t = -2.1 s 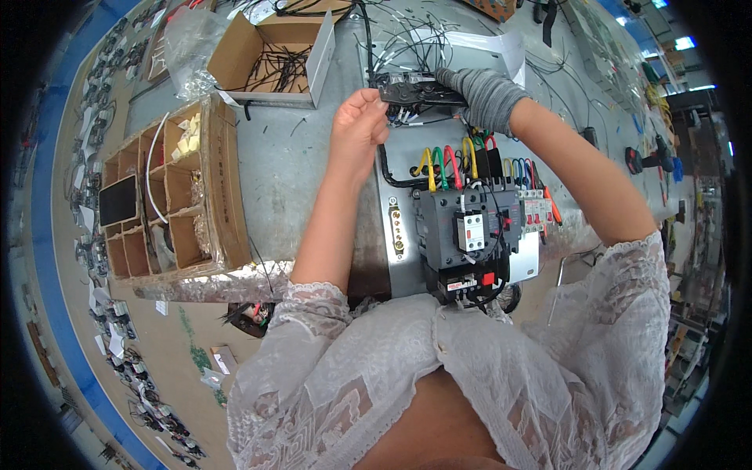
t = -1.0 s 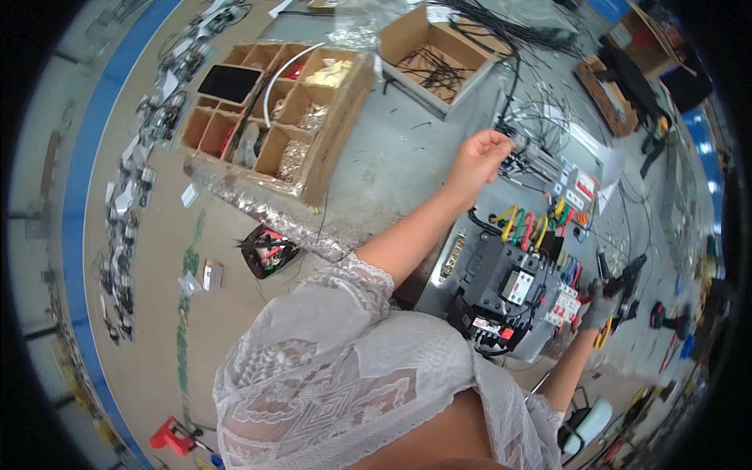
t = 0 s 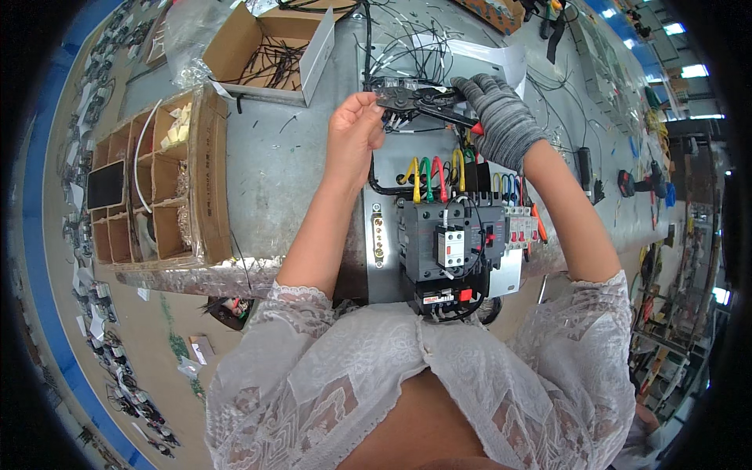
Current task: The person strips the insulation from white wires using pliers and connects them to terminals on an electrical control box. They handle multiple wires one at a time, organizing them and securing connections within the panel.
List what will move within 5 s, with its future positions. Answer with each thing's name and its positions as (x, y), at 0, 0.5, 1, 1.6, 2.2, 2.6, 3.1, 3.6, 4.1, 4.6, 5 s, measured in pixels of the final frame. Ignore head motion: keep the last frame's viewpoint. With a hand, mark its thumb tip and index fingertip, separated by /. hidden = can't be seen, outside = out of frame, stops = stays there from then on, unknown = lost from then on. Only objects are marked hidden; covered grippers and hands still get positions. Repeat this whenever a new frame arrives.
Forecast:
black crimping pliers with red handles: (425, 102) (430, 102) (425, 101) (427, 96) (494, 83) (577, 221) (545, 204) (552, 212) hidden hidden hidden
left hand: (380, 104)/(380, 101) (382, 108)/(381, 102) (383, 102)/(384, 104) (382, 103)/(379, 105) (389, 98)/(387, 101) (375, 100)/(373, 92) (279, 193)/(296, 190) (331, 153)/(335, 145) (351, 169)/(344, 158) (355, 172)/(348, 162) (358, 172)/(356, 161)
right hand: (480, 126)/(462, 81) (483, 111)/(457, 82) (475, 120)/(458, 84) (479, 107)/(453, 77) (517, 111)/(517, 87) (569, 220)/(577, 205) (544, 226)/(551, 213) (565, 122)/(561, 105) (194, 102)/(173, 110) (173, 130)/(161, 135) (208, 39)/(208, 30)

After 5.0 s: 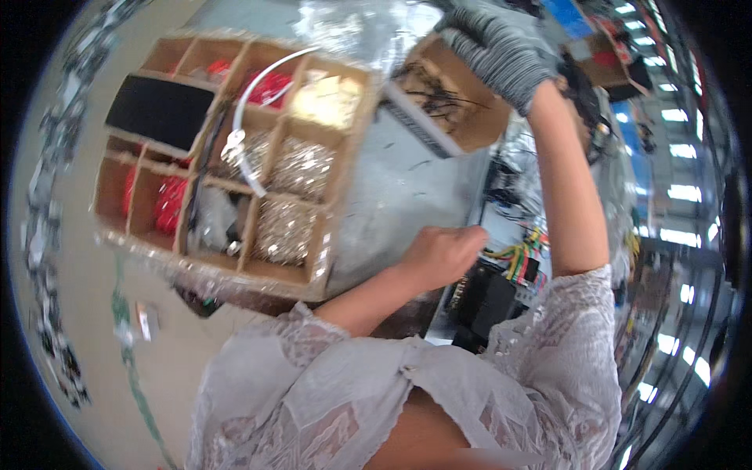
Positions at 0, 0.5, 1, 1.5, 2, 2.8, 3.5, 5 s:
open cardboard box of black wires: (449, 96) (475, 68) (460, 102) stops
left hand: (477, 246)/(481, 237) (472, 239)/(476, 233) (472, 236)/(475, 232) (469, 236)/(471, 231) (470, 235)/(474, 232) (461, 230)/(465, 227) stops
right hand: (442, 43)/(439, 31) (509, 92)/(506, 75) (473, 148)/(470, 138) (488, 88)/(483, 80) (485, 64)/(482, 57) (488, 76)/(489, 69) (457, 137)/(443, 123) (471, 99)/(471, 96)

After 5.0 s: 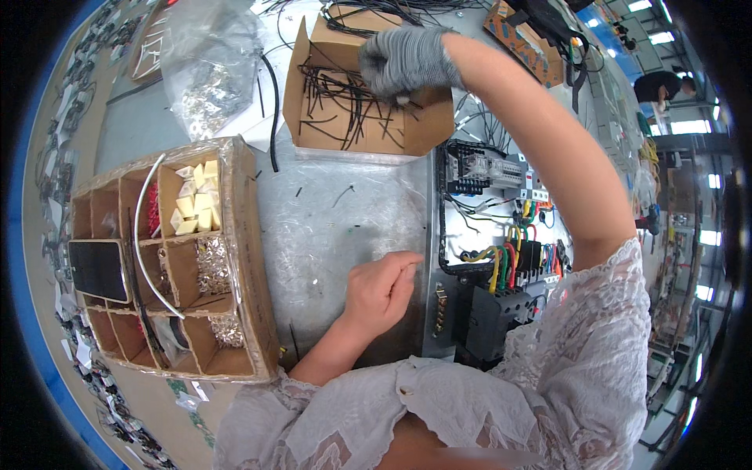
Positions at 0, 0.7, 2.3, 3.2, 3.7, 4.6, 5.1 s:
short black wire: hidden hidden hidden (374, 55) (466, 249) (495, 187) (526, 306)
left hand: (409, 264)/(418, 258) (414, 267)/(418, 260) (410, 263)/(419, 259) (407, 259)/(414, 251) (429, 269)/(449, 264) (492, 193)/(477, 197) (534, 276)/(531, 270)
right hand: (374, 89)/(375, 85) (394, 121)/(381, 110) (389, 69)/(386, 62) (384, 67)/(381, 56) (494, 254)/(494, 215) (501, 190)/(496, 185) (620, 261)/(606, 241)

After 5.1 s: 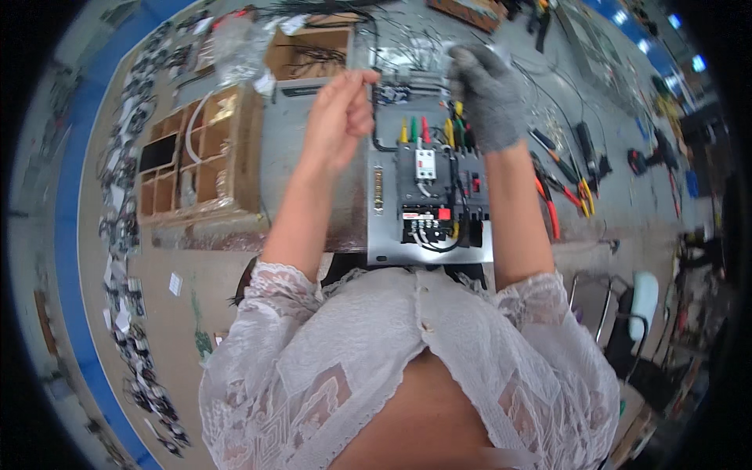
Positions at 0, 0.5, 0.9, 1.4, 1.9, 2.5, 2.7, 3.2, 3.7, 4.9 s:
open cardboard box of black wires: (309, 59) (309, 59) (309, 59) (309, 59) (309, 59) (340, 30) (367, 25) (358, 43) (351, 43) (359, 42)
clear plastic bag of metal terminals: (237, 49) (237, 49) (237, 49) (237, 49) (237, 49) (237, 49) (237, 49) (256, 80) (285, 70) (268, 87)
short black wire: (394, 117) (396, 206) (384, 200) (425, 78) hidden hidden hidden hidden hidden hidden
left hand: (360, 74)/(373, 81) (386, 217)/(384, 219) (371, 180)/(368, 182) (409, 37)/(402, 48) (346, 53)/(352, 57) (284, 75)/(288, 77) (257, 63)/(262, 65) (230, 64)/(229, 64) (250, 61)/(257, 54) (212, 85)/(211, 87)
right hand: (458, 52)/(448, 52) (400, 220)/(398, 208) (399, 216)/(400, 204) (434, 94)/(434, 91) (435, 41)/(428, 41) (376, 13)/(377, 9) (399, 5)/(400, 2) (393, 25)/(396, 22) (386, 21)/(397, 20) (299, 32)/(294, 31)

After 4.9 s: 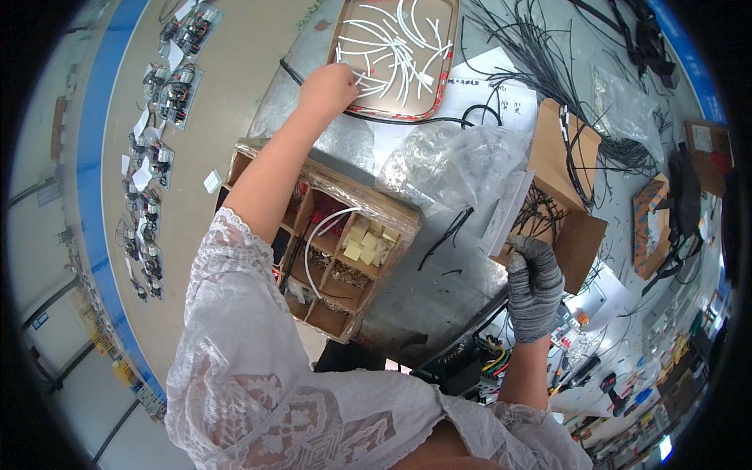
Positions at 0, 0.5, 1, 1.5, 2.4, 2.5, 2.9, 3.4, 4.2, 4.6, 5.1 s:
short white marker tube: (362, 78) (351, 62) (374, 71) (411, 87) (459, 168) (459, 171) (446, 159) (438, 150) (333, 89) (357, 79) (364, 63)
left hand: (349, 85)/(345, 82) (333, 70)/(328, 68) (342, 66)/(344, 68) (379, 93)/(389, 95) (474, 201)/(478, 184) (477, 203)/(476, 186) (461, 189)/(464, 176) (453, 175)/(453, 162) (332, 97)/(334, 100) (352, 86)/(353, 88) (364, 68)/(362, 68)
right hand: (517, 256)/(515, 242) (504, 255)/(504, 240) (479, 241)/(478, 229) (442, 121)/(445, 111) (498, 213)/(500, 204) (498, 216)/(498, 207) (479, 202)/(479, 192) (473, 186)/(473, 179) (435, 244)/(432, 229) (432, 230)/(426, 213) (432, 236)/(425, 214)

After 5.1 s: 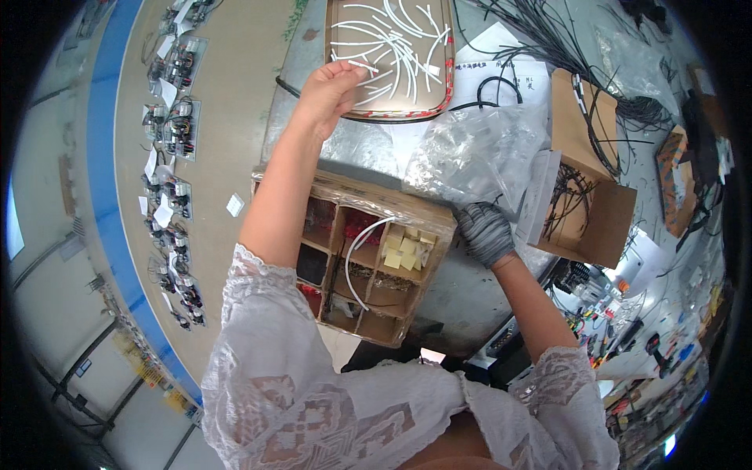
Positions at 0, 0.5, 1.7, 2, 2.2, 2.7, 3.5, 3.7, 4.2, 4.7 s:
left hand: (363, 72)/(362, 72) (353, 68)/(352, 67) (348, 96)/(343, 84) (354, 86)/(350, 77) (359, 61)/(360, 48) (378, 63)/(387, 42) (388, 65)/(401, 46) (391, 62)/(408, 41) (392, 65)/(406, 43) (403, 42)/(404, 39)

